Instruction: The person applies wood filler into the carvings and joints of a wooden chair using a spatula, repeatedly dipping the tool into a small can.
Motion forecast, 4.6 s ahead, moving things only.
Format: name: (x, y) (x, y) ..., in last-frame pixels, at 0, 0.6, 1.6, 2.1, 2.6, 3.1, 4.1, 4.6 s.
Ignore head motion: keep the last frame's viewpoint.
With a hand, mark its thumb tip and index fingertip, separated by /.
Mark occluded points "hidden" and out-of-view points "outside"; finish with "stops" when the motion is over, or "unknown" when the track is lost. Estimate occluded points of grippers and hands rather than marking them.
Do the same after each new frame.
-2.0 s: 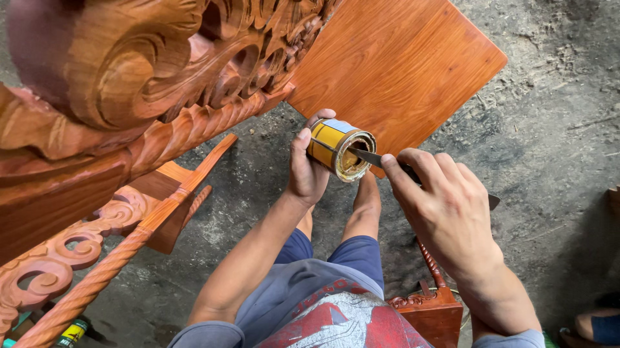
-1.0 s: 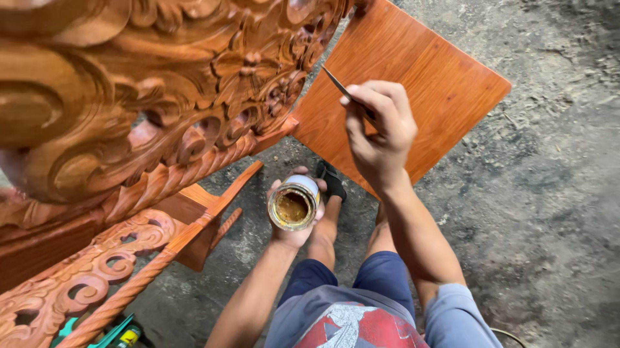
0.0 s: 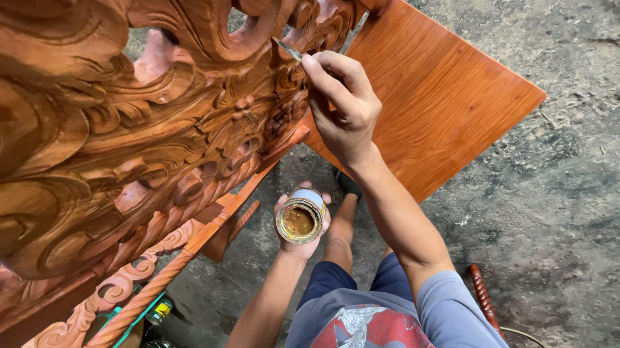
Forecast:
narrow metal spatula: (302, 60) (301, 61) (291, 69) (307, 61) (309, 55) (306, 73) (302, 62) (312, 63)
left hand: (279, 195)/(309, 184) (278, 194)/(307, 184) (276, 196)/(304, 186) (273, 199)/(301, 188) stops
right hand: (311, 82)/(306, 60) (302, 83)/(301, 61) (290, 89)/(290, 67) (306, 81)/(304, 60) (308, 72)/(298, 56) (301, 80)/(307, 53) (300, 73)/(299, 60) (306, 73)/(300, 60)

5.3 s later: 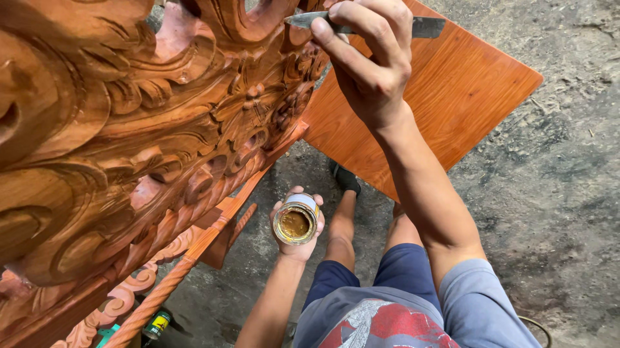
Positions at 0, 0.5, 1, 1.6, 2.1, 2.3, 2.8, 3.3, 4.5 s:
small yellow-labelled can of wood filler: (295, 219) (293, 223) (286, 233) (283, 253) (274, 284) (231, 292) outside outside outside
narrow metal spatula: (358, 23) (334, 42) (333, 103) outside outside outside outside outside outside
carved high-back wooden chair: (281, 111) (281, 111) (281, 111) (281, 111) (281, 111) (281, 111) (281, 111) (281, 111) (292, 148)
left hand: (274, 202)/(300, 189) (272, 205)/(297, 193) (264, 217)/(291, 203) (251, 237)/(280, 231) (229, 265)/(260, 259) (197, 277)/(229, 279) (312, 343)/outside outside outside
right hand: (323, 33)/(315, 22) (316, 47)/(309, 35) (328, 110)/(322, 92) outside outside outside outside outside outside

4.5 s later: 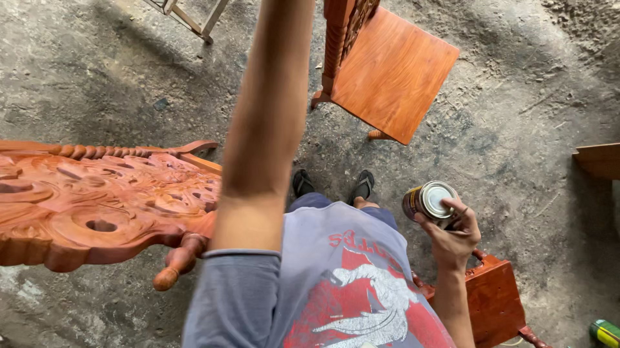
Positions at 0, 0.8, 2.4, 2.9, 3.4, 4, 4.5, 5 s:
small yellow-labelled can of wood filler: (427, 201) (422, 209) (501, 107) (528, 86) (522, 115) (444, 132) (402, 139) (407, 138)
narrow metal spatula: (449, 223) hidden hidden (559, 74) (544, 98) (485, 116) (475, 66) (489, 91)
round metal can lid: (438, 199) (428, 207) (503, 102) (536, 81) (524, 120) hidden hidden hidden
carved high-back wooden chair: (368, 48) (323, 40) hidden (337, 54) stops
right hand: (418, 217)/(443, 202) (408, 218)/(433, 208) (495, 133)/(509, 102) (541, 108)/(533, 39) (537, 127)/(512, 73) (468, 150)/(458, 99) (474, 87)/(463, 58) (489, 104)/(467, 104)

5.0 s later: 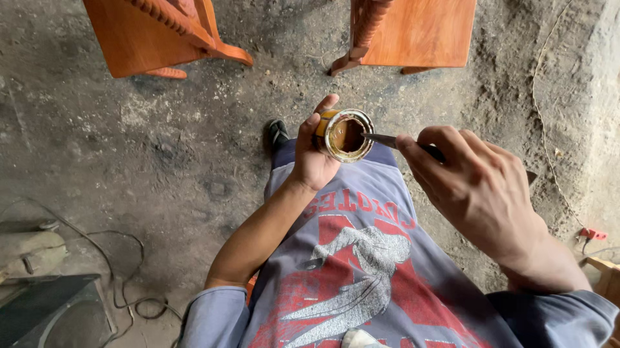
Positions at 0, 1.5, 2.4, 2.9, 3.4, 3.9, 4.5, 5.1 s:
small yellow-labelled can of wood filler: (343, 134) (326, 132) (330, 134) (328, 137) (327, 137) (325, 136) (292, 130) (324, 145)
narrow metal spatula: (426, 151) (434, 23) (429, 14) (429, 16) (402, 13) (386, 22) (402, 41) outside
left hand: (312, 116)/(334, 98) (292, 120)/(311, 99) (296, 121)/(315, 101) (295, 123)/(314, 104) (295, 124)/(313, 106) (293, 122)/(313, 104) (266, 107)/(293, 96) (293, 124)/(325, 110)
right hand: (413, 162)/(401, 141) (426, 21)/(407, 13) (421, 12)/(398, 1) (423, 20)/(396, 3) (418, 22)/(404, 4) (413, 47)/(391, 20) (425, 62)/(410, 33) outside

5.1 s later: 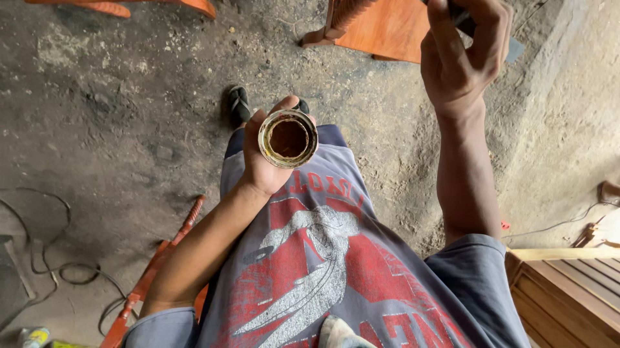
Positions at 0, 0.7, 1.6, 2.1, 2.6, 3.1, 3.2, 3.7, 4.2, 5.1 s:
small yellow-labelled can of wood filler: (288, 138) (294, 141) (295, 143) (276, 162) (235, 183) (211, 189) (210, 188) (213, 202) (222, 205) (349, 209)
narrow metal spatula: (465, 22) (468, 16) (461, 16) (397, 63) (344, 150) (318, 188) (324, 190) (309, 197) (318, 205) (408, 214)
left hand: (257, 111)/(293, 101) (263, 117)/(296, 103) (263, 119)/(295, 106) (247, 143)/(284, 130) (215, 153)/(249, 154) (205, 174)/(234, 173) (205, 176)/(235, 174) (213, 185)/(246, 189) (226, 190)/(255, 193) (353, 189)/(372, 199)
right hand: (450, 6)/outside outside (447, 15)/outside (396, 67)/(397, 54) (342, 150)/(346, 136) (313, 192)/(319, 181) (318, 194)/(324, 185) (306, 199)/(311, 192) (316, 208)/(320, 200) (409, 211)/(412, 204)

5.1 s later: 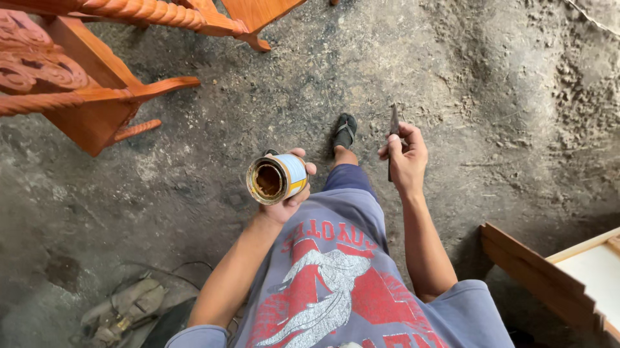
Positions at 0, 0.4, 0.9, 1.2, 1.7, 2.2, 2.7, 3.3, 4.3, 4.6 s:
small yellow-labelled can of wood filler: (276, 178) (307, 164) (315, 151) (327, 143) (357, 154) (242, 155) (178, 173) (173, 174) (392, 50) outside
narrow metal spatula: (393, 140) (371, 161) (366, 159) (405, 144) hidden hidden hidden hidden (409, 25) outside
round metal can lid: hidden hidden hidden hidden (327, 149) (228, 159) (176, 171) (172, 171) (400, 46) outside
left hand: (268, 157)/(299, 154) (282, 147)/(308, 135) (283, 139)/(312, 130) (298, 132)/(327, 131) (314, 129)/(338, 126) (245, 180)/(226, 144) (173, 199)/(162, 153) (184, 202)/(146, 158) (397, 80)/(389, 25) outside
right hand: (392, 137)/(393, 127) (376, 162)/(373, 145) (379, 175)/(363, 160) (416, 161)/(394, 150) (348, 181)/(367, 116) (249, 178)/(249, 134) (186, 187)/(192, 147) (175, 192)/(185, 149) (410, 31)/(420, 13) outside

